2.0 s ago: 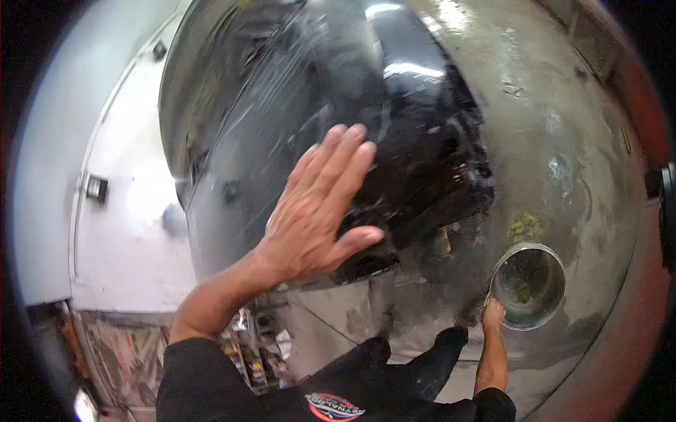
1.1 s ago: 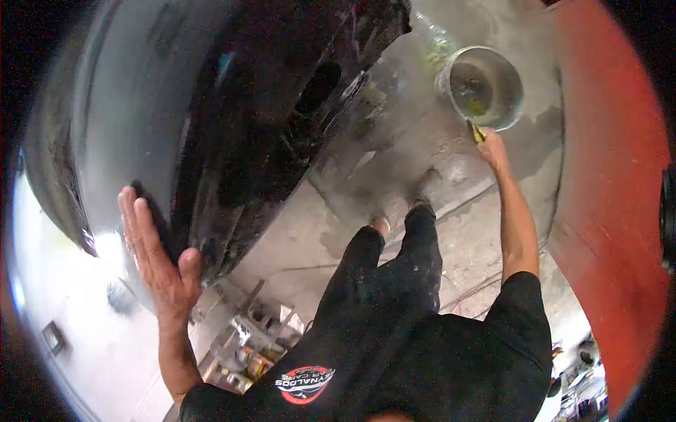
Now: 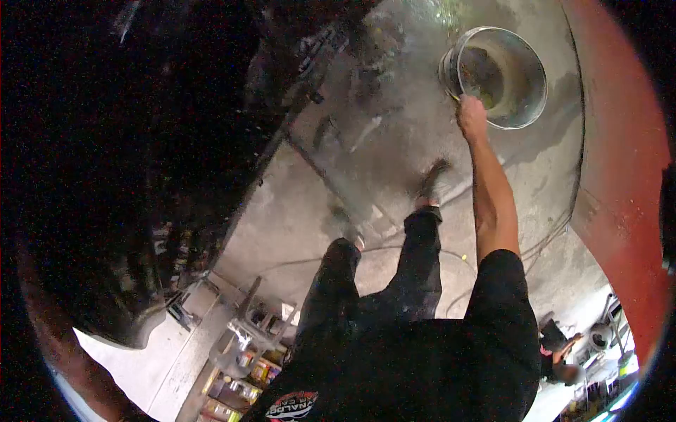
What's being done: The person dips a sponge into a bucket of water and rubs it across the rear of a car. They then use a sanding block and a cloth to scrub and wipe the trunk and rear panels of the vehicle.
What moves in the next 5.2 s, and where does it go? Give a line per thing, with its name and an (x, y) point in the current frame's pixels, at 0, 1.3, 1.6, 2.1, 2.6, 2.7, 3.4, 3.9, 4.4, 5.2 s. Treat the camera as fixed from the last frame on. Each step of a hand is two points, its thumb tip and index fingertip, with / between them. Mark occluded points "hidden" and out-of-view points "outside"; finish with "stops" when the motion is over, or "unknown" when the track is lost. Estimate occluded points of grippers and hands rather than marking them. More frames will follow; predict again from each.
round bucket: (496, 77) (411, 165) stops
yellow-green cloth: (487, 101) hidden hidden hidden (85, 342) (94, 346) (213, 336) (255, 360) (230, 365) (200, 353)
grey and yellow sanding block: (458, 100) hidden (422, 189) hidden hidden hidden (119, 349) (134, 344) (134, 351) (109, 327)
right hand: (461, 102)/(461, 104) (406, 177)/(410, 175) (416, 192)/(414, 183) unknown

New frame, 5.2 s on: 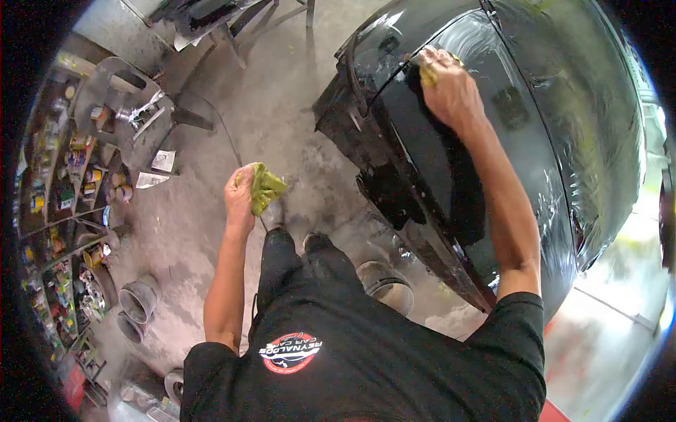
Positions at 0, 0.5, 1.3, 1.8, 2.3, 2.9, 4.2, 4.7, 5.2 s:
yellow-green cloth: (265, 187) (248, 174) (247, 161) (263, 134) (309, 97) (314, 75) (292, 98) (285, 96) (293, 96)
grey and yellow sanding block: (435, 65) (427, 66) (451, 40) (444, 49) (430, 72) (441, 115) (442, 46) (447, 44) (451, 49)
left hand: (248, 167)/(257, 167) (234, 156)/(243, 157) (237, 140)/(246, 144) (254, 110)/(262, 112) (298, 64)/(313, 69) (302, 39)/(317, 44) (287, 73)/(303, 79) (281, 74)/(297, 79) (288, 76)/(304, 82)
right hand: (422, 73)/(419, 56) (425, 72)/(417, 53) (447, 42)/(448, 31) (436, 51)/(440, 39) (408, 73)/(434, 61) (415, 128)/(442, 106) (438, 47)/(442, 31) (436, 45)/(443, 32) (433, 48)/(450, 37)

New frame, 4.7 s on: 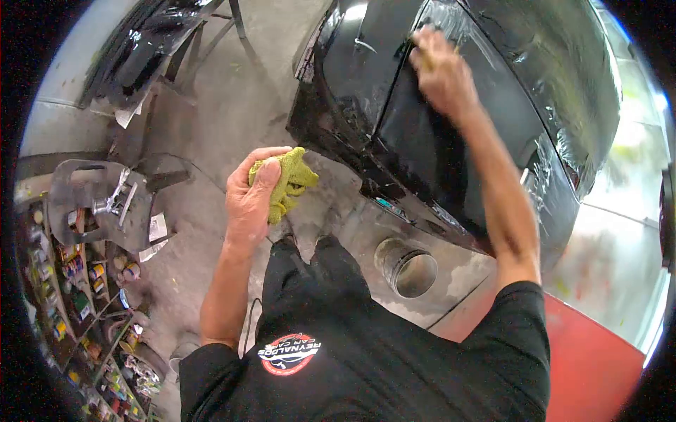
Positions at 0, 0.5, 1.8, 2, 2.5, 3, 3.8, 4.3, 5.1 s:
yellow-green cloth: (288, 180) (300, 183) (500, 211) (480, 203) (475, 150) (517, 116) (521, 95) stops
grey and yellow sanding block: (426, 50) (430, 54) (547, 169) (527, 164) (451, 87) (428, 114) (437, 69) (438, 61) (448, 29)
left hand: (274, 160)/(289, 152) (287, 165)/(301, 158) (515, 211)/(558, 175) (499, 185)/(551, 166) (421, 101)/(453, 64) (414, 125)/(429, 87) (428, 75)/(438, 53) (425, 65)/(440, 45) (444, 28)/(452, 18)
right hand: (415, 55)/(417, 35) (412, 59)/(425, 38) (534, 182)/(534, 147) (514, 170)/(504, 142) (449, 156)/(488, 135) (501, 113)/(526, 109) (504, 88)/(525, 85) stops

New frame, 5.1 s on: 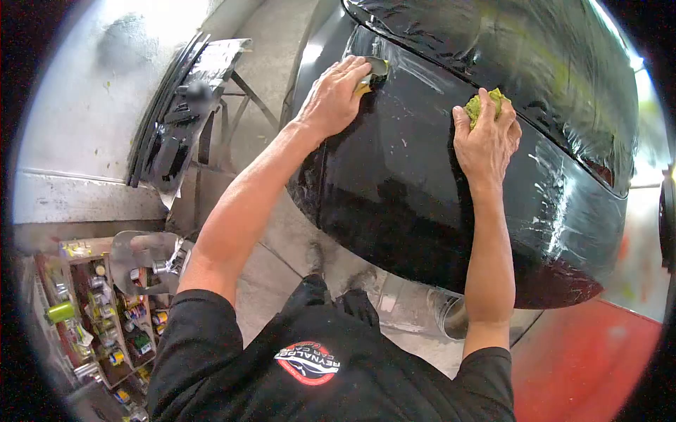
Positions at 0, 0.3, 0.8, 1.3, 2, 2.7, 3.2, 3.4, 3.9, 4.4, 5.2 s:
grey and yellow sanding block: (370, 75) (371, 55) (366, 79) (371, 100) (379, 106) (390, 72) (383, 91) (375, 52) (373, 58) (376, 41) (364, 154)
left hand: (363, 77)/(369, 59) (369, 60)/(372, 48) (359, 84)/(363, 70) (358, 110)/(365, 85) (360, 114)/(377, 89) (381, 81)/(387, 65) (381, 101)/(382, 80) (372, 58)/(373, 45) (368, 70)/(368, 59) (375, 48)/(378, 35) (350, 165)/(357, 140)

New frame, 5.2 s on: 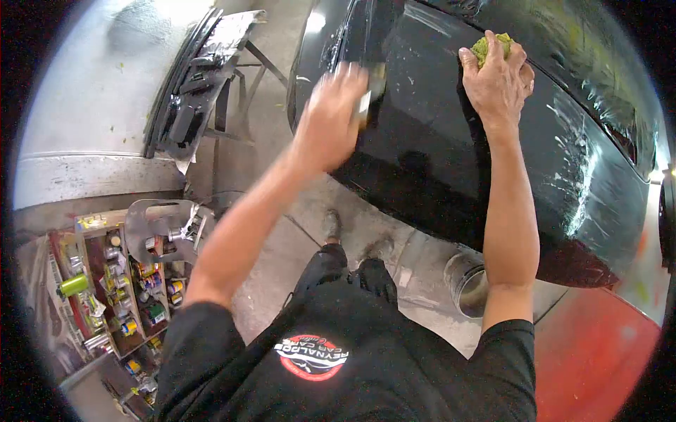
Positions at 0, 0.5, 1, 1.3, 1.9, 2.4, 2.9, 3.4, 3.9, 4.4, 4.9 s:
yellow-green cloth: (491, 47) (491, 49) (492, 49) (493, 48) (490, 48) (490, 48) (490, 47) (489, 46) outside (314, 110) (431, 155)
grey and yellow sanding block: (370, 93) (392, 56) (383, 48) outside (372, 27) (372, 70) (398, 28) (382, 8) (311, 156) (240, 79) (364, 18)
left hand: (355, 103)/(362, 79) (378, 63)/(390, 40) (373, 54)/(382, 35) (384, 3)/outside (367, 40)/(367, 32) (363, 84)/(369, 60) (385, 45)/(391, 23) (381, 14)/(382, 6) (299, 175)/(312, 138) (231, 95)/(243, 71) (342, 26)/(365, 7)
right hand: (464, 51)/(491, 33) (464, 51)/(491, 32) (463, 51)/(489, 32) (465, 51)/(492, 33) (463, 50)/(490, 32) (463, 51)/(489, 32) (463, 51)/(489, 33) (464, 49)/(486, 32) (367, 10)/outside (309, 138)/(304, 122) (414, 171)/(431, 152)

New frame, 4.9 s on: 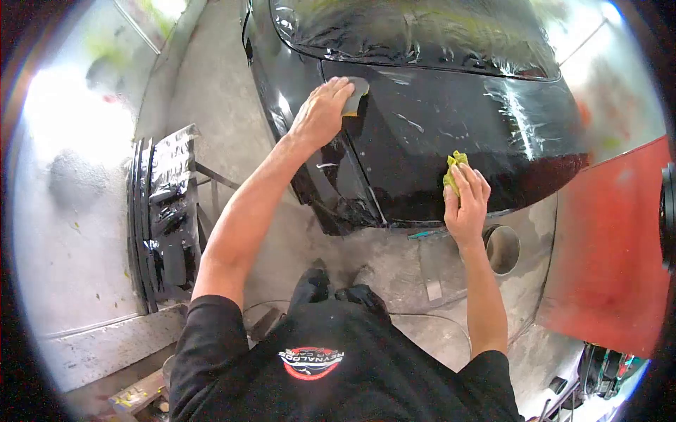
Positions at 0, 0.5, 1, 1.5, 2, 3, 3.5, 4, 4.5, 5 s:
yellow-green cloth: (454, 171) (456, 169) (458, 163) (458, 165) (462, 164) (468, 168) (466, 169) (467, 169) (467, 170) (472, 172)
grey and yellow sanding block: (353, 95) (345, 87) (346, 81) (362, 85) (383, 88) (430, 91) (425, 90) (432, 93) (444, 91) (486, 94)
left hand: (335, 107)/(350, 85) (327, 90)/(346, 78) (330, 78)/(353, 71) (342, 79)/(369, 74) (367, 80)/(396, 79) (406, 86)/(434, 83) (408, 85)/(433, 82) (415, 92)/(441, 88) (424, 88)/(447, 87) (474, 91)/(484, 91)
right hand: (450, 187)/(454, 169) (453, 184)/(461, 165) (452, 174)/(462, 159) (454, 176)/(465, 161) (452, 176)/(467, 161) (456, 178)/(472, 165) (458, 177)/(471, 165) (458, 176)/(472, 164) (459, 176)/(474, 164) (458, 180)/(476, 169)

